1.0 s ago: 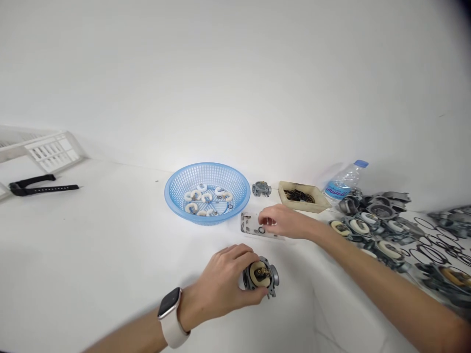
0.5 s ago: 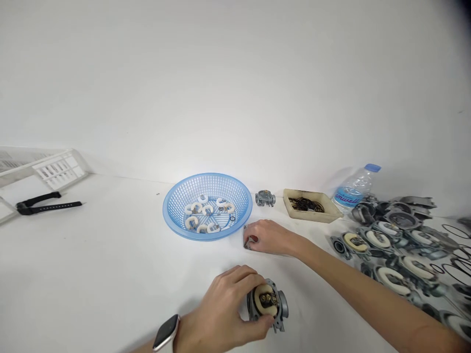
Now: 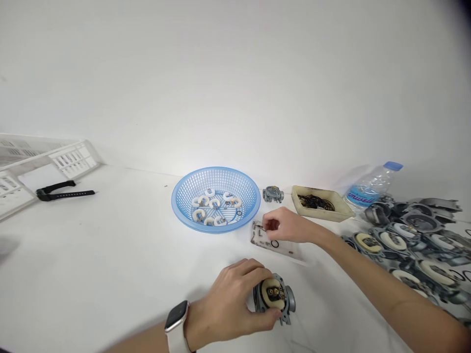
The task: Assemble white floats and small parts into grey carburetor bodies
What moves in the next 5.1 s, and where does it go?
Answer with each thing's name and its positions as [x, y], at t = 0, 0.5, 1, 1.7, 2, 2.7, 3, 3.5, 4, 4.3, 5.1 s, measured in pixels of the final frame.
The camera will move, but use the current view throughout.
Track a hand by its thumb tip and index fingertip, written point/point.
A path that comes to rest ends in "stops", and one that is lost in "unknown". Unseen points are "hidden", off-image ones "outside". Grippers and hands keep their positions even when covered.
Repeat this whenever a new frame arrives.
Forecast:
small metal pin: [262, 227] [281, 277] [285, 282] hidden hidden hidden hidden hidden hidden hidden hidden
right hand: [270, 236]/[270, 236] [287, 280]/[281, 280] [288, 281]/[285, 283] [293, 306]/[278, 273] [299, 311]/[281, 270] [295, 314]/[279, 269] [295, 311]/[281, 266] [294, 314]/[280, 263] [296, 315]/[279, 265] [297, 313]/[279, 266] [297, 315]/[279, 270]

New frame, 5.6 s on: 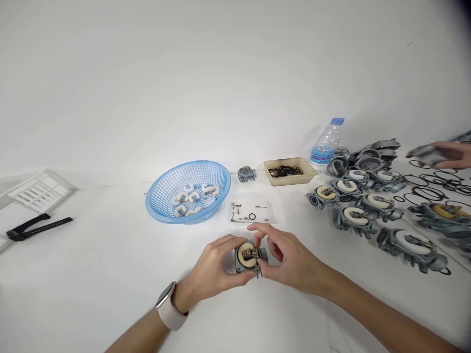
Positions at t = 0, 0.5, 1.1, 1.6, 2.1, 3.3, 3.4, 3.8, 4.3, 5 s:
right hand: [263, 263]/[246, 233] [266, 270]/[247, 235] [266, 267]/[248, 232] [268, 265]/[249, 232] [268, 264]/[251, 226] [277, 229]/[273, 237] [278, 229]/[275, 238] [276, 230]/[275, 239] [277, 231]/[274, 239] [266, 264]/[251, 242]

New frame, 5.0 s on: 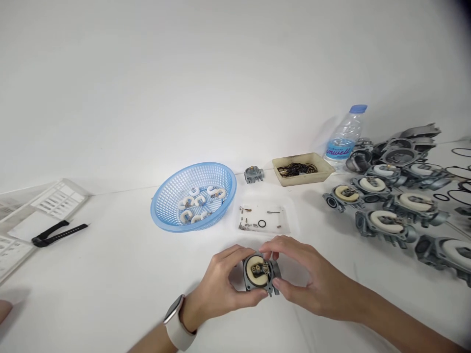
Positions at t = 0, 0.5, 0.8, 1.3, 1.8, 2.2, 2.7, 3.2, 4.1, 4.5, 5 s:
right hand: [279, 280]/[260, 255] [278, 278]/[258, 255] [278, 279]/[258, 258] [280, 281]/[261, 243] [280, 277]/[259, 245] [279, 277]/[259, 246] [285, 292]/[256, 258] [285, 290]/[260, 248] [285, 288]/[261, 249] [283, 289]/[260, 251] [280, 278]/[260, 250]

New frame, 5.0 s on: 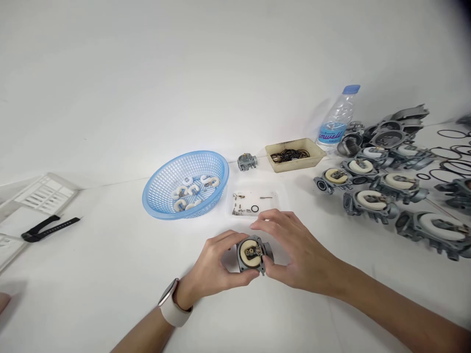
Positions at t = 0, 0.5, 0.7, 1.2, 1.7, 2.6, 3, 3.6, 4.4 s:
right hand: [270, 256]/[251, 232] [276, 267]/[251, 242] [274, 267]/[249, 242] [275, 260]/[253, 237] [270, 258]/[252, 231] [271, 260]/[252, 228] [277, 263]/[254, 233] [274, 264]/[251, 230] [270, 252]/[251, 226]

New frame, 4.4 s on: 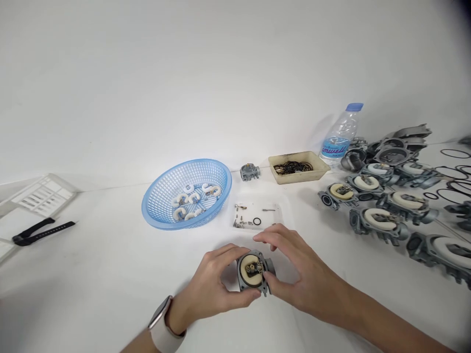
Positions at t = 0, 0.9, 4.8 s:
grey carburetor body with cream float: [253, 271] [254, 272] [259, 280]
left hand: [257, 294]/[258, 256] [250, 291]/[251, 250] [110, 235]/[107, 234]
right hand: [273, 272]/[254, 242] [270, 292]/[247, 251] [262, 298]/[247, 264]

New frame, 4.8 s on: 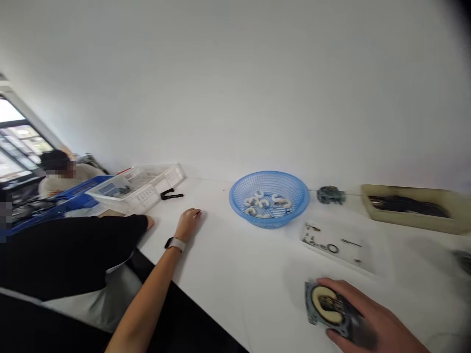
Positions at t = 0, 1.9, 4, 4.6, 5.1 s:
grey carburetor body without float: hidden [189, 208] [304, 280] [303, 278] [309, 281]
left hand: [206, 211]/[204, 210] [186, 210]/[184, 202] [308, 314]/[312, 250] [305, 308]/[304, 265] [313, 312]/[298, 272]
right hand: [332, 326]/[317, 285] [333, 333]/[321, 278] outside [299, 236]/[298, 221] [257, 206]/[259, 202]

